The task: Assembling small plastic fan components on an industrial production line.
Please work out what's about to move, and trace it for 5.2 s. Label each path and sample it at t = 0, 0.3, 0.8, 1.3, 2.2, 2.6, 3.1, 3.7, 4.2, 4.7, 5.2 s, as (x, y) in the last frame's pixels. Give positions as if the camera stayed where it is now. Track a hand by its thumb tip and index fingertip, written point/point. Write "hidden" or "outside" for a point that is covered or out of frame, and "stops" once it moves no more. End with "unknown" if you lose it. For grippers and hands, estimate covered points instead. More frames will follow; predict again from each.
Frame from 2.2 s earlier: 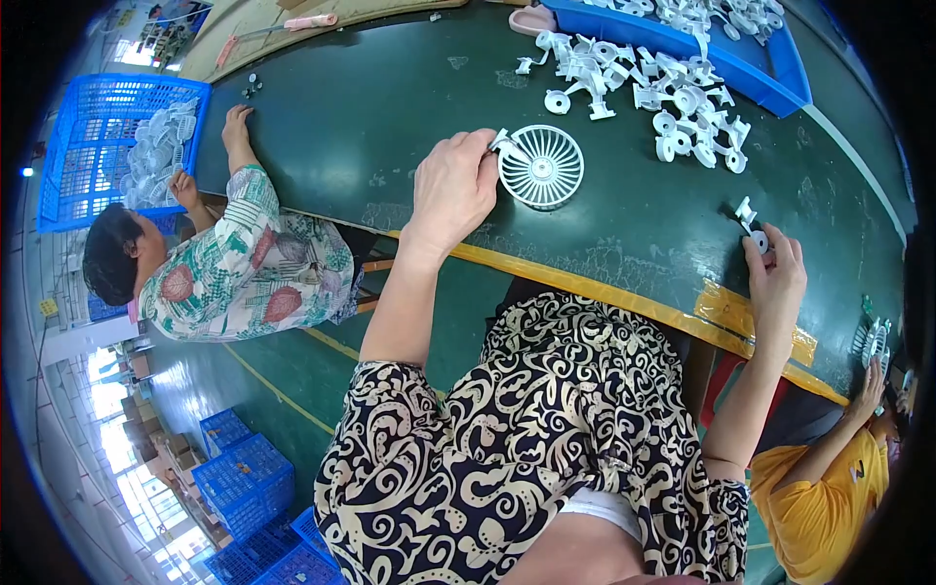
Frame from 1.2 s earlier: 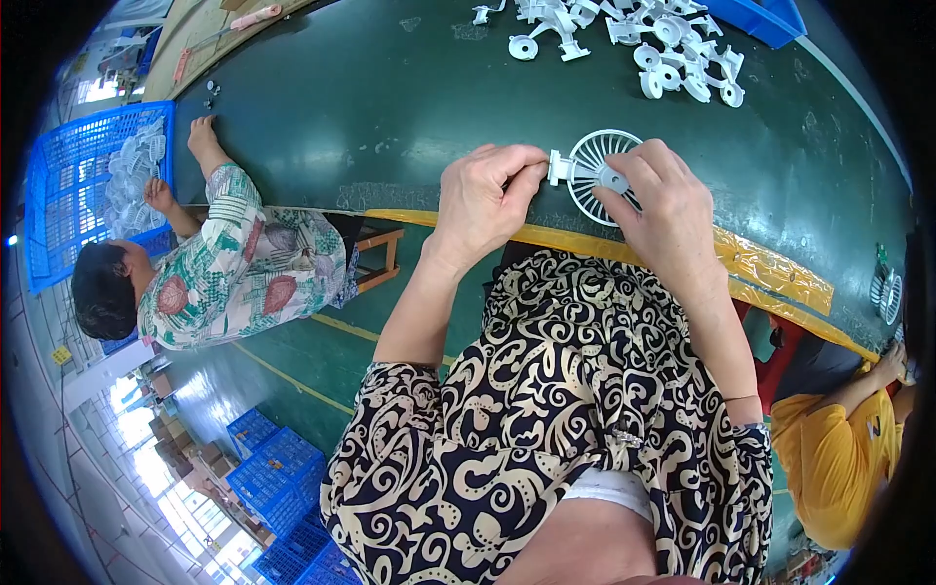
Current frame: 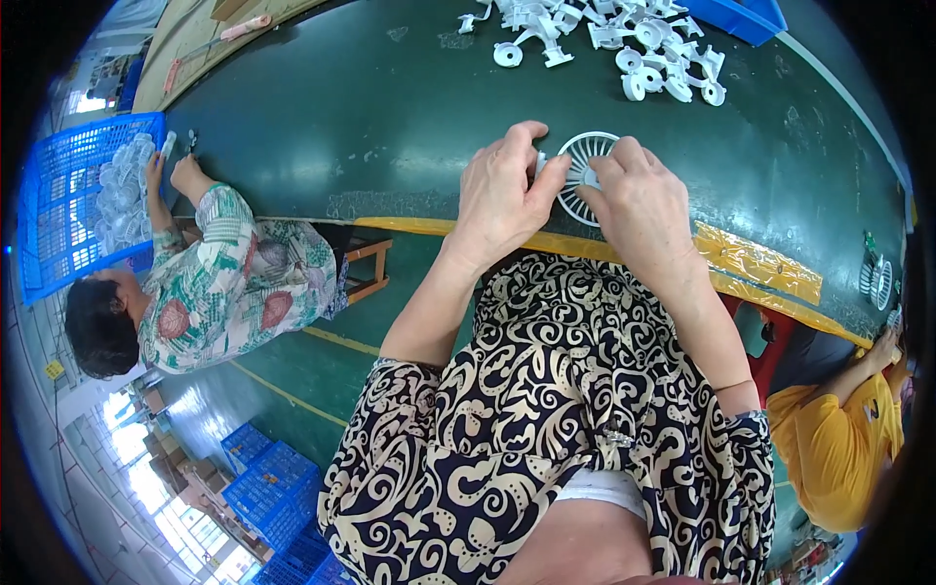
white round fan grille: (592, 178) (607, 194) (858, 231) stops
white plastic fan bracket: hidden hidden hidden (690, 76) (713, 72) (757, 106) (758, 140) (774, 154) stops
white round fan grille: hidden hidden hidden hidden hidden hidden hidden (235, 134) (235, 134) (240, 144) (249, 148)
left hand: (560, 161)/(541, 135) (555, 168)/(540, 142) (524, 155)/(518, 131) (516, 149)/(516, 127) (520, 149)/(518, 130) (518, 152)/(519, 132) (519, 152)/(518, 134) (532, 148)/(529, 130) (528, 149)/(526, 133) (269, 144)/(252, 153) (283, 137)/(268, 140)
right hand: (590, 193)/(605, 181) (597, 244)/(614, 196) (758, 165)/(772, 158) (685, 87)/(690, 82) (721, 61)/(715, 78) (756, 128)/(757, 125) (758, 164)/(769, 136) (765, 161)/(775, 156) (766, 151)/(772, 150) (769, 157)/(772, 158) (770, 161)/(773, 161)

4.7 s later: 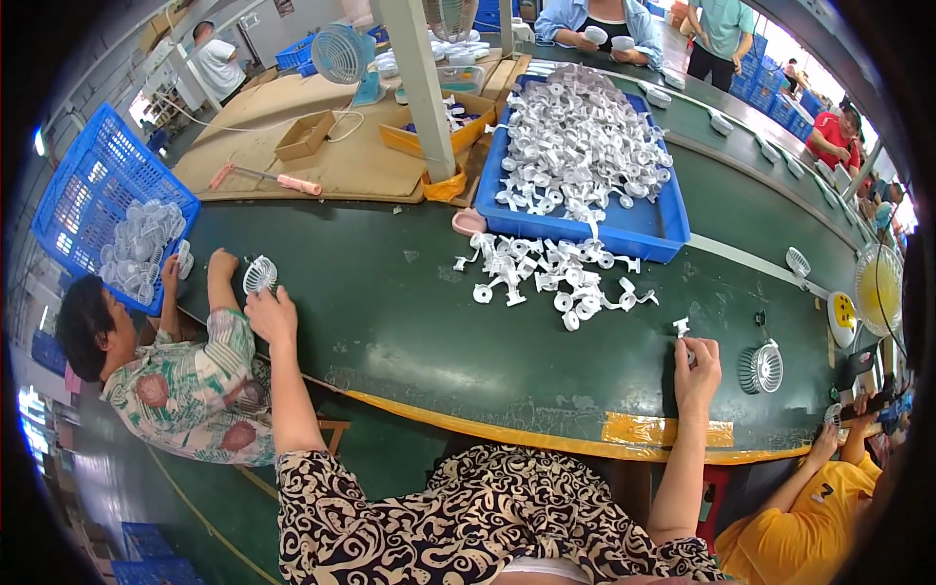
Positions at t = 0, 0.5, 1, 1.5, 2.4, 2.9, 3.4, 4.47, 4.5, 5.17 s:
white plastic fan bracket: (684, 338) (686, 339) (695, 333) (692, 338) (673, 340) (524, 376) (519, 380) hidden hidden hidden
white round fan grille: (259, 276) (264, 284) (514, 347) (527, 356) (533, 376) (533, 379) (533, 380) (734, 403) (743, 408) (766, 413)
white round fan grille: hidden hidden hidden hidden hidden (367, 292) (367, 292) (404, 337) (405, 337) (572, 419)
left hand: (279, 289)/(263, 289) (291, 289)/(278, 285) (528, 401)/(530, 357) (511, 383)/(521, 366) (485, 379)/(483, 366) (491, 381)/(488, 378) (484, 378)/(484, 375) (423, 345)/(402, 333) (421, 348)/(402, 338) (526, 421)/(543, 383)
right hand: (681, 343)/(684, 343) (681, 345)/(685, 344) (684, 340)/(692, 333) (682, 344)/(688, 338) (671, 352)/(686, 339) (536, 387)/(543, 365) (533, 391)/(541, 380) (717, 413)/(730, 404) (721, 410)/(733, 402) (675, 351)/(679, 329)

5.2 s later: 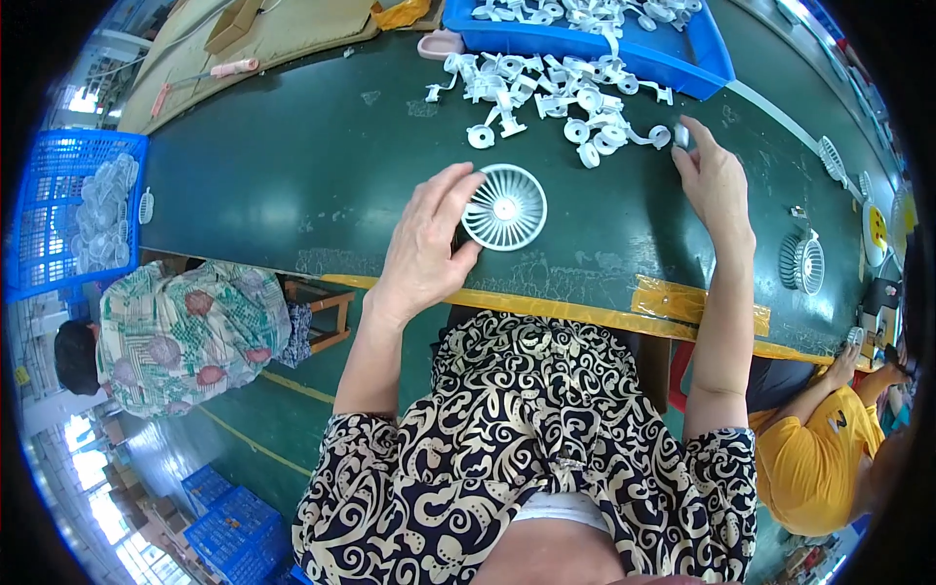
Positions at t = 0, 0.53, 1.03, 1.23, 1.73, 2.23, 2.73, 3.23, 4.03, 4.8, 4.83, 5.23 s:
white round fan grille: (503, 208) (467, 200) (514, 219) (530, 227) (514, 240) (518, 239) (748, 226) (794, 238) stops
white plastic fan bracket: (682, 136) (684, 200) (695, 205) (592, 211) (505, 231) (512, 231) hidden hidden hidden hidden hidden hidden
white plastic fan bracket: hidden (640, 129) (640, 129) (640, 129) (640, 129) (640, 129) (640, 129) (631, 147) (628, 150) stops
left hand: (470, 238)/(480, 176) (422, 202)/(418, 188) (460, 224)/(456, 217) (471, 232)/(470, 228) (467, 233)/(456, 241) (492, 215)/(462, 182) (494, 210)/(482, 175) (517, 223)/outside unknown
right hand: (680, 149)/(682, 122) (687, 184)/(703, 178) (698, 217)/(709, 203) (596, 229)/(609, 203) (523, 245)/(529, 224) (518, 245)/(532, 228) (732, 240)/(749, 231) (627, 163)/(642, 129) (627, 161)/(635, 132) (628, 162)/(636, 135) stops

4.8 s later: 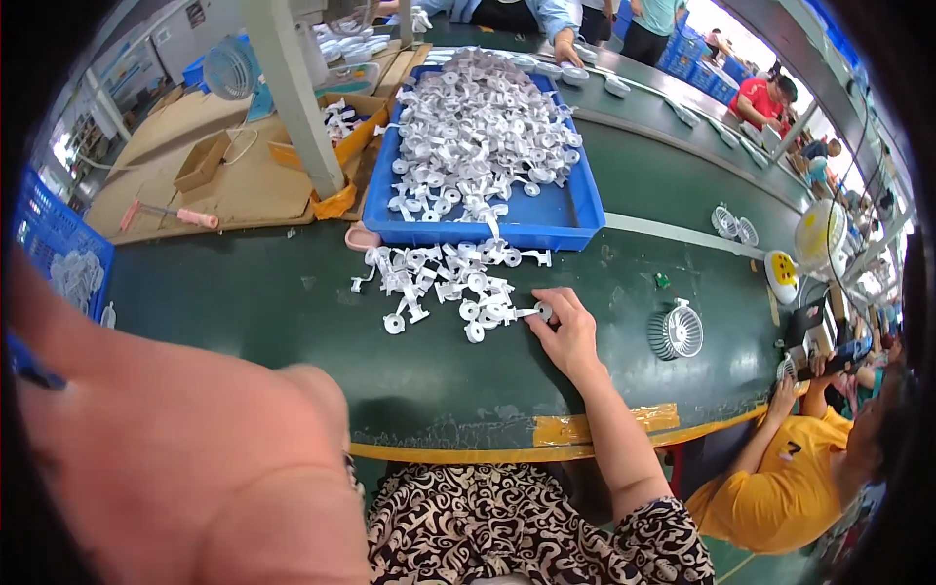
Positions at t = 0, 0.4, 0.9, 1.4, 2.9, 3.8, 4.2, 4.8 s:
right hand: (533, 318)/(538, 294) (529, 322)/(534, 298) (527, 325)/(529, 302) (534, 328)/(530, 303) (512, 217)/(506, 186) (502, 111)/(494, 93) (508, 149)/(492, 131) (469, 147)/(513, 133)

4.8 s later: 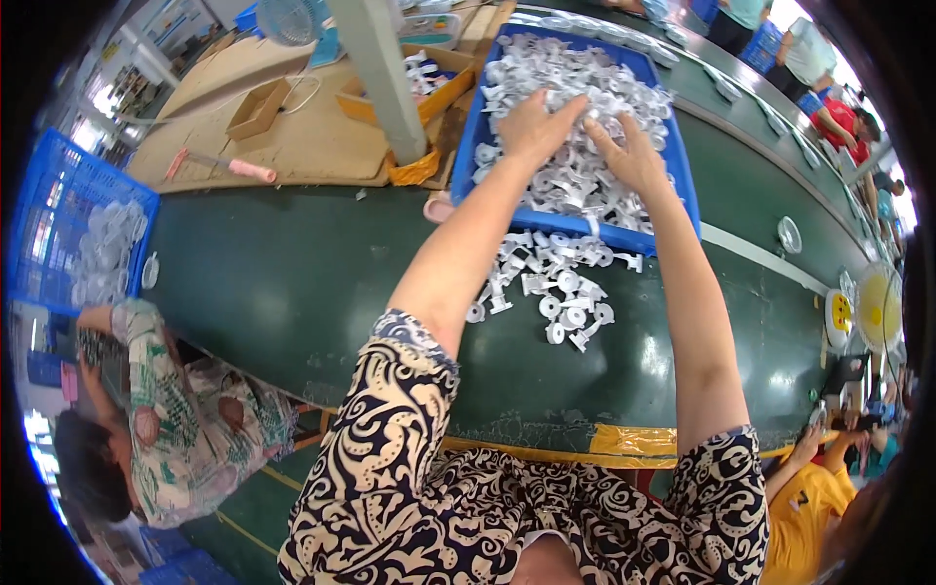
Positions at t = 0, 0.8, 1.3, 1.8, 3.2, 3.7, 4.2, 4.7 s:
handful of white plastic brackets: (588, 120) (633, 175) (603, 272) (601, 292) (601, 292) (601, 292) hidden hidden
white plastic fan bracket: hidden hidden (522, 443) hidden (578, 336) (576, 325) hidden hidden
white plastic fan bracket: hidden hidden hidden hidden (688, 277) (690, 271) (697, 258) (708, 262)
left hand: (586, 104)/(540, 92) (629, 159)/(613, 127) (570, 247)/(569, 231) (524, 471)/(554, 444) (563, 373)/(588, 355) (567, 360)/(588, 340) (574, 351)/(588, 331) (566, 357)/(586, 336)
right hand: (582, 129)/(623, 116) (602, 198)/(638, 166) (627, 283)/(658, 255) (665, 312)/(691, 286) (705, 284)/(713, 271) (703, 274)/(705, 256) (695, 244)/(699, 232) (726, 249)/(723, 236)

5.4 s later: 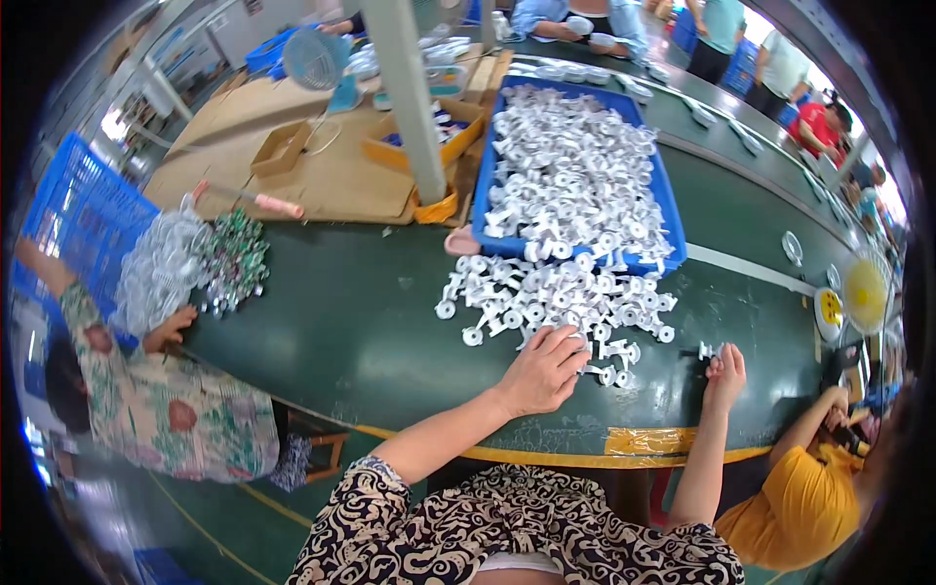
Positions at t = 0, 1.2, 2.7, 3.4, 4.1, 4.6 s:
white plastic fan bracket: (711, 354) (692, 306) (696, 306) (696, 305) (691, 311) (680, 313)
left hand: (573, 379)/(586, 355) (561, 360)/(576, 344) (576, 388)/(583, 388) (582, 388)/(583, 385) (578, 387)/(582, 382) (569, 389)/(574, 385)
right hand: (728, 345)/(726, 344) (701, 302)/(711, 289) (695, 306)/(703, 297) (692, 310)/(702, 302) (689, 316)/(698, 307) (679, 318)/(689, 309)

